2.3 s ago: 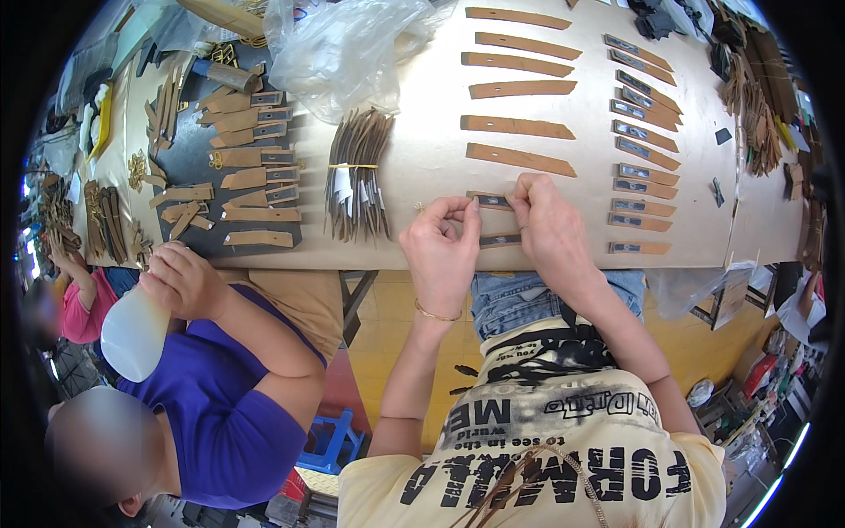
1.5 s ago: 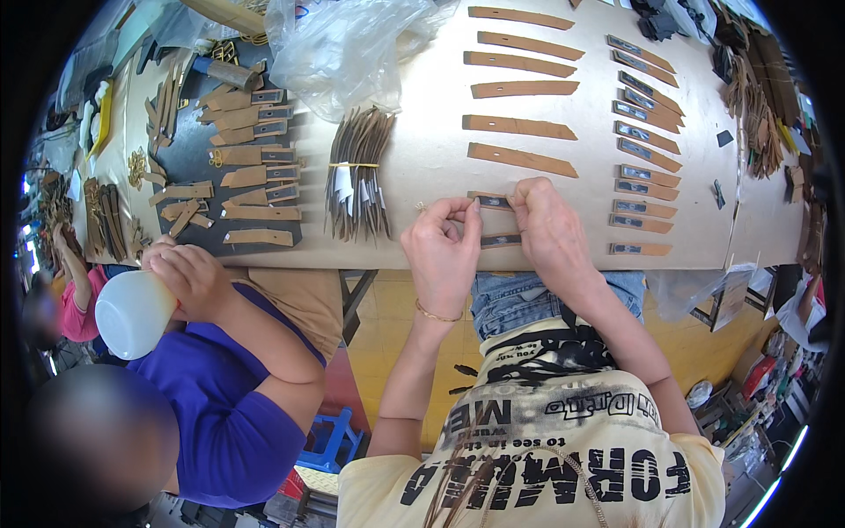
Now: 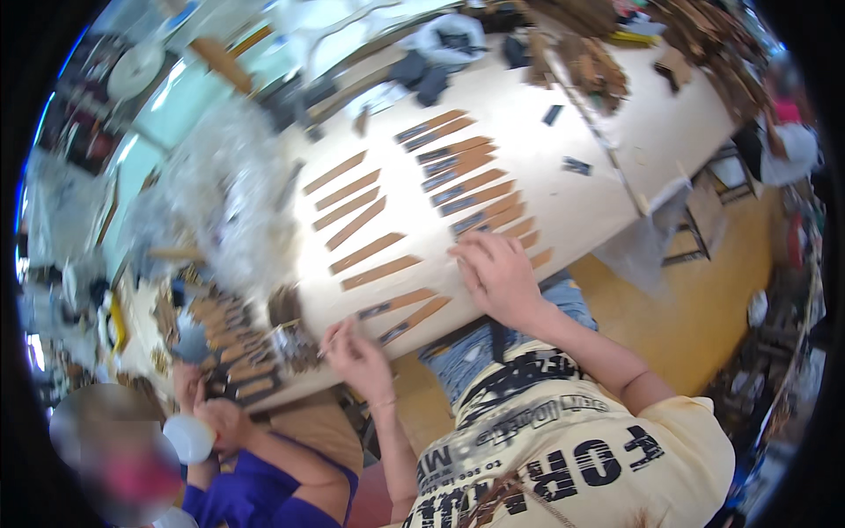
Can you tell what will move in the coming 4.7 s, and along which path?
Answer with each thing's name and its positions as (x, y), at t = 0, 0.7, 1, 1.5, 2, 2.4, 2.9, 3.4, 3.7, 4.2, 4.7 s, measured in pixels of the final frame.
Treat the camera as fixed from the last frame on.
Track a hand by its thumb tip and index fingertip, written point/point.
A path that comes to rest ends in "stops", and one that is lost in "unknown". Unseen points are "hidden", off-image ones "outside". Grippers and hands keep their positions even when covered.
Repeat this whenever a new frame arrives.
small black slotted strip: (577, 165) (575, 166) (569, 185) (566, 152) stops
small black slotted strip: hidden (567, 171) (559, 179) (540, 198) (546, 206) (555, 200) (555, 205) (555, 204) (573, 183) (554, 151) (554, 151)
small black slotted strip: hidden (569, 169) (564, 175) (547, 192) (552, 201) (561, 194) (561, 199) (551, 195) (508, 170) (587, 169) (577, 174)
small black slotted strip: hidden (570, 168) (566, 174) (549, 190) (554, 198) (564, 192) (564, 197) (554, 192) (510, 169) (589, 166) (586, 176)
left hand: (357, 335)/(352, 316) (515, 239)/(512, 220) (567, 180)/(559, 174) (531, 194)/(534, 191) (540, 209)/(540, 201) (547, 207)/(543, 195) (549, 215)/(549, 205) (537, 209)/(537, 203) (492, 176)/(491, 172) (583, 189)/(584, 175) (562, 178)/(562, 172)
right hand: (471, 270)/(463, 253) (578, 170)/(576, 166) (571, 182)/(564, 179) (569, 175)/(563, 159) (560, 209)/(552, 203) (566, 212)/(564, 205) (566, 214)/(565, 215) (572, 211)/(575, 211) (591, 192)/(590, 193) (592, 188)/(595, 184) (588, 195)/(593, 191)

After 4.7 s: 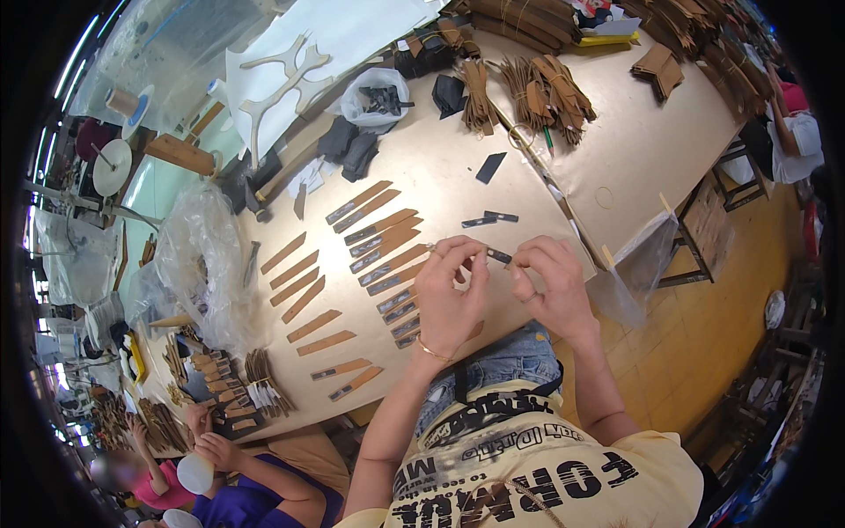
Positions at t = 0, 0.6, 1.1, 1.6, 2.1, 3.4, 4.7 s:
small black slotted strip: (478, 222) (478, 222) (475, 223) (469, 252) (465, 273) (476, 279) (478, 277)
small black slotted strip: (495, 253) (440, 183) (427, 178) stops
small black slotted strip: (503, 257) (513, 231) (517, 225) stops
small dark strip: hidden hidden hidden (472, 247) (473, 261) (487, 268) (491, 267)
left hand: (482, 256)/(482, 249) (426, 191)/(425, 190) (427, 207)/(419, 196) (459, 259)/(463, 247) (458, 285)/(453, 270) (472, 287)/(476, 273) (476, 285)/(482, 271)
right hand: (514, 272)/(519, 267) (521, 244)/(527, 244) (476, 231)/(482, 217) (478, 253)/(484, 246) (488, 270)/(493, 260) (495, 284)/(493, 274) unknown

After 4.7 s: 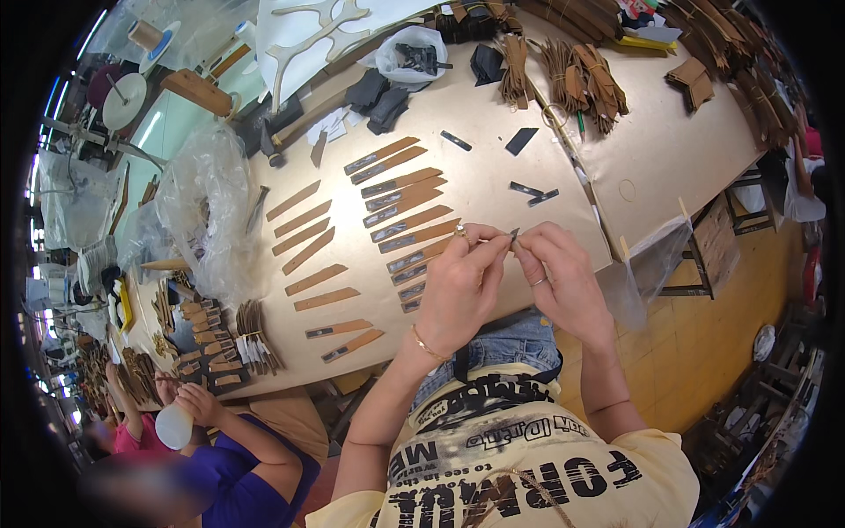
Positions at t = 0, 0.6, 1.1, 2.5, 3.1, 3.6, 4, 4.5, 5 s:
small black slotted strip: (512, 238) (514, 243) (528, 249) (483, 206) (304, 311) (293, 300) stops
small dark strip: (512, 238) (514, 243) (520, 245) (515, 167) stops
left hand: (499, 252)/(508, 238) (502, 250)/(508, 237) (508, 257)/(514, 244) (476, 232)/(477, 210) (327, 322)/(326, 315) (315, 313)/(310, 309) (315, 312)/(311, 312) (315, 312)/(309, 308) (309, 328)/(309, 303)

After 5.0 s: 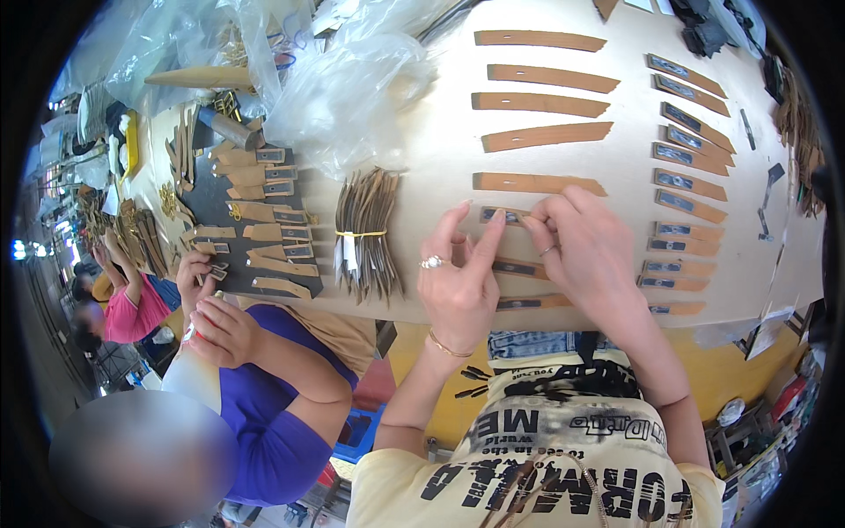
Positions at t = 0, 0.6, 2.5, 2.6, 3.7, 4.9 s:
small black slotted strip: (747, 129) (747, 129) (642, 245) (634, 245) (533, 239) (524, 205)
left hand: (467, 243)/(499, 210) (463, 242)/(489, 207) (637, 263)/(645, 248) (628, 266)/(634, 250) (532, 254)/(526, 243) (495, 202)/(485, 181)
right hand: (532, 222)/(544, 219) (563, 247)/(536, 211) (779, 310)/(780, 313) (772, 306)/(772, 311) (563, 246)/(558, 221) (541, 204)/(552, 160)

